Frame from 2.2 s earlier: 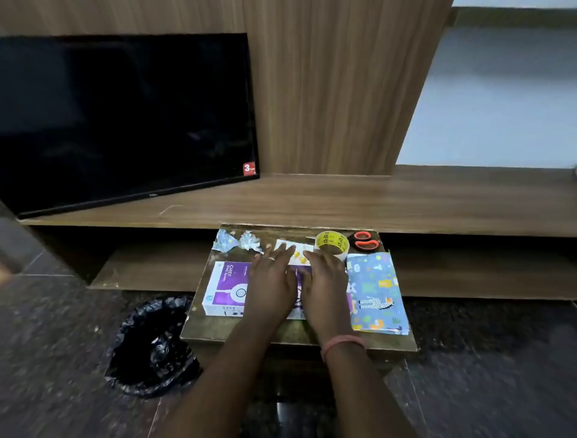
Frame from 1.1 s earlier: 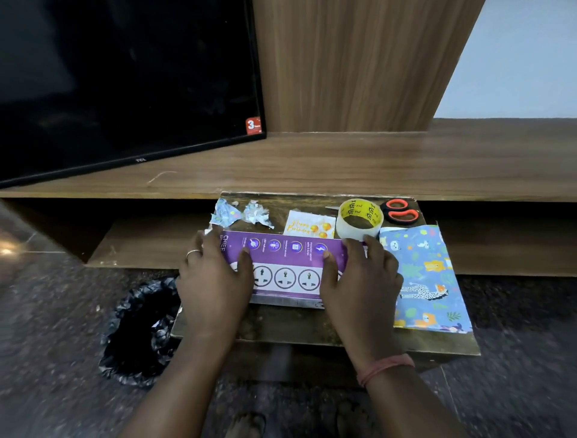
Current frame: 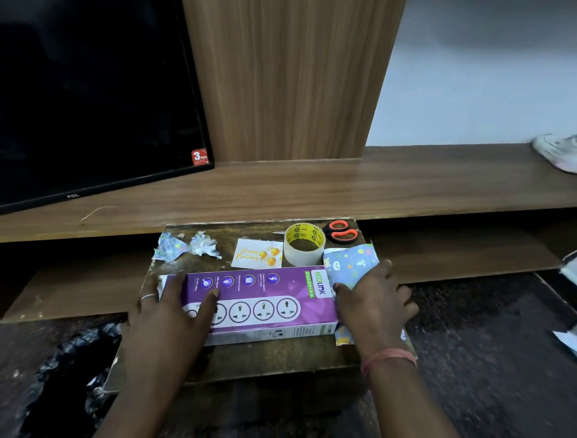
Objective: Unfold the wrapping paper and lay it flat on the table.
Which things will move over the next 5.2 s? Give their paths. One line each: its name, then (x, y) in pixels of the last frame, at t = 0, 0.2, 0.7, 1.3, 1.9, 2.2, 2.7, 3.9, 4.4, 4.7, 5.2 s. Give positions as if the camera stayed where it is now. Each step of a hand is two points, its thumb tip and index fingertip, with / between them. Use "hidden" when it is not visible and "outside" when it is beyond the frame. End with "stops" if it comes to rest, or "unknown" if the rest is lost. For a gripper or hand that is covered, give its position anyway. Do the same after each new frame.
purple power strip box: (248, 304) (251, 308) (257, 323) (257, 323) (257, 323) (257, 323) (257, 323) (257, 323) (257, 323) (257, 323) (281, 328)
blue animal-print wrapping paper: (361, 284) (360, 290) (395, 263) (288, 268) (211, 240) (202, 249) (223, 268) (190, 243) (172, 235) (162, 230) (149, 243)
left hand: (217, 297)/(185, 278) (218, 296)/(185, 278) (221, 297)/(196, 285) (223, 270)/(238, 269) (236, 268)/(192, 224) (196, 247)/(221, 245) (160, 250)/(195, 241) (95, 272)/(103, 254) unknown
right hand: (339, 283)/(390, 265) (342, 284)/(379, 273) (385, 242)/(414, 236) (296, 251)/(295, 248) (242, 255)/(240, 247) (240, 261)/(240, 254) (283, 262)/(292, 249) (275, 239)/(275, 231) unknown

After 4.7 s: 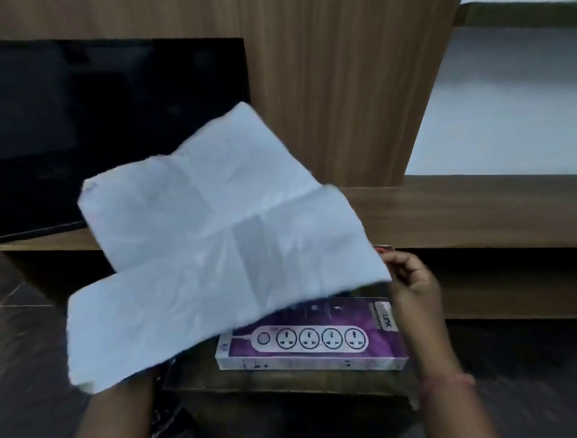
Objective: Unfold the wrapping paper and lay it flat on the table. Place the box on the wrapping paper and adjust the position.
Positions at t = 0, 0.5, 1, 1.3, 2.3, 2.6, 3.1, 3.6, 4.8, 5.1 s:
purple power strip box: (312, 335) (326, 348) (350, 322) (403, 280) (341, 300) (409, 286) (452, 331) (436, 326) (427, 325) (427, 325)
blue animal-print wrapping paper: (225, 248) (213, 258) (185, 284) (192, 291) (261, 327) (266, 326) (272, 325) (277, 330) (271, 324) (243, 334)
right hand: (369, 264)/(373, 257) (318, 381)/(328, 298) (346, 355)/(381, 274) (379, 315)/(435, 273) (335, 324)/(350, 276) (377, 298)/(436, 285) (402, 326)/(474, 340) (402, 315)/(462, 341) (360, 279)/(373, 278) (288, 311)/(284, 314)

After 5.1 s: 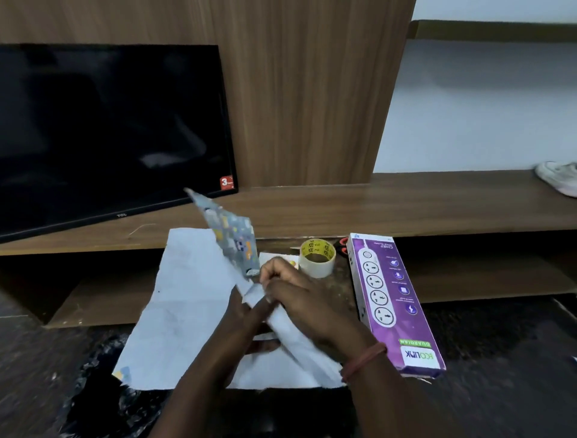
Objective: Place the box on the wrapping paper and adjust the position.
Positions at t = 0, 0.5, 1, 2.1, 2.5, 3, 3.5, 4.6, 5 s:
blue animal-print wrapping paper: (225, 312) (221, 298) (223, 292) (229, 297) (223, 294) (224, 291) (225, 297) (232, 291) (233, 288)
tape roll with yellow core: (317, 257) (312, 240) (374, 218) (381, 261) (382, 259) (382, 259) (382, 259) (320, 218) (310, 230)
small white card with yellow balloons: (284, 260) (284, 260) (284, 260) (284, 260) (284, 260) (266, 246) (277, 245) stops
left hand: (281, 293)/(270, 283) (281, 301)/(273, 294) (280, 293)/(276, 286) (283, 297)/(271, 284) (281, 297)/(276, 291) (277, 296)/(271, 291) (288, 287)/(280, 281) (293, 285)/(285, 278) (294, 283)/(285, 278)
right hand: (264, 287)/(261, 290) (310, 255)/(315, 246) (371, 229)/(375, 230) (340, 290)/(389, 268) (293, 264)/(293, 261) (272, 259)/(276, 262) (326, 242)/(331, 240) (310, 230)/(327, 230) (301, 239)/(321, 231)

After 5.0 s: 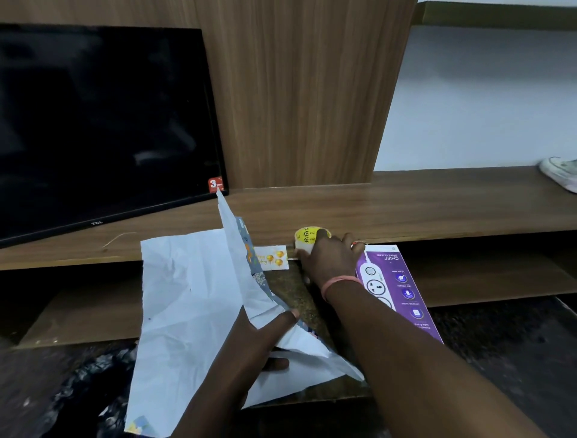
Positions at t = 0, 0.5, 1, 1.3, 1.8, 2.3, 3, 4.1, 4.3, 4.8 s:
purple power strip box: (399, 301) (399, 327) (424, 294) (478, 241) (357, 340) (346, 369) (332, 368) (282, 339) (278, 323) (266, 320)
blue animal-print wrapping paper: (221, 321) (236, 341) (268, 330) (273, 329) (276, 338) stops
left hand: (295, 307)/(283, 298) (307, 318)/(295, 312) (322, 340)/(286, 302) (326, 400)/(283, 328) (290, 366)/(258, 319) (290, 332)/(290, 330) (270, 348)/(283, 315) (202, 317)/(209, 305) (195, 301)/(198, 276) (157, 280)/(205, 282)
right hand: (300, 248)/(322, 239) (341, 318)/(413, 281) (378, 271)/(423, 256) (401, 228)/(477, 190) (304, 313)/(352, 272) (291, 323)/(348, 283) (353, 277)/(357, 279) (361, 318)/(354, 310) (352, 288)/(347, 286) (345, 278)/(337, 281)

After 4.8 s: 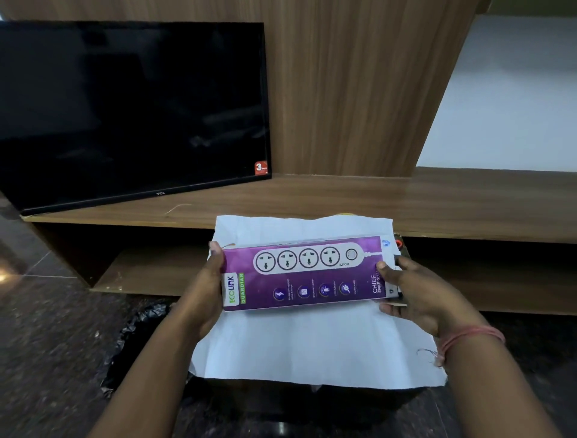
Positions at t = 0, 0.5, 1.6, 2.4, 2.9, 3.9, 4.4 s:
purple power strip box: (308, 273) (315, 258) (316, 309) (307, 255) (315, 268) (315, 272) (310, 314)
left hand: (217, 240)/(252, 248) (221, 247)/(235, 232) (237, 295)/(240, 306) (226, 253)/(234, 258) (234, 271)/(245, 289) (214, 268)/(237, 264) (231, 301)/(229, 299)
right hand: (376, 259)/(367, 262) (385, 251)/(380, 231) (380, 318)/(378, 300) (391, 267)/(386, 281) (397, 263)/(401, 297) (423, 249)/(388, 255) (379, 330)/(380, 306)

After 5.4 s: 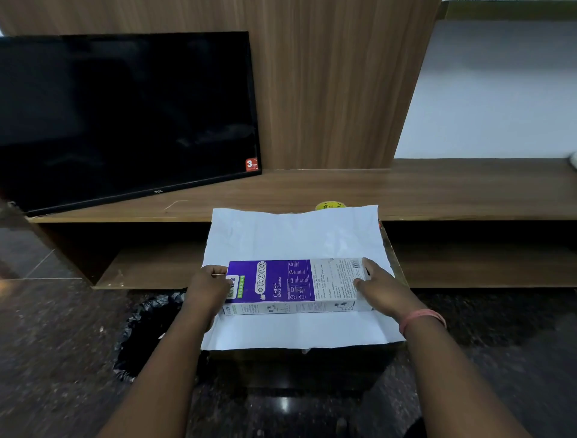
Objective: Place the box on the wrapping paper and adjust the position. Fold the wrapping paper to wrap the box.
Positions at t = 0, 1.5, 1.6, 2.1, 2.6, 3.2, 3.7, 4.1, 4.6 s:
blue animal-print wrapping paper: (299, 275) (299, 275) (299, 275) (294, 277) (296, 293) (304, 296) (302, 299) stops
left hand: (228, 274)/(226, 275) (268, 274)/(251, 243) (285, 284)/(273, 246) (292, 285)/(281, 253) (290, 288)/(274, 269) (262, 317)/(260, 308) (263, 304)/(263, 260) (255, 302)/(260, 264) (247, 332)/(245, 291)
right hand: (359, 279)/(351, 273) (345, 239)/(353, 229) (323, 227)/(326, 215) (304, 218)/(298, 211) (303, 244)/(299, 243) (312, 303)/(299, 294) (328, 312)/(313, 303) (345, 313)/(333, 285) (357, 356)/(344, 330)

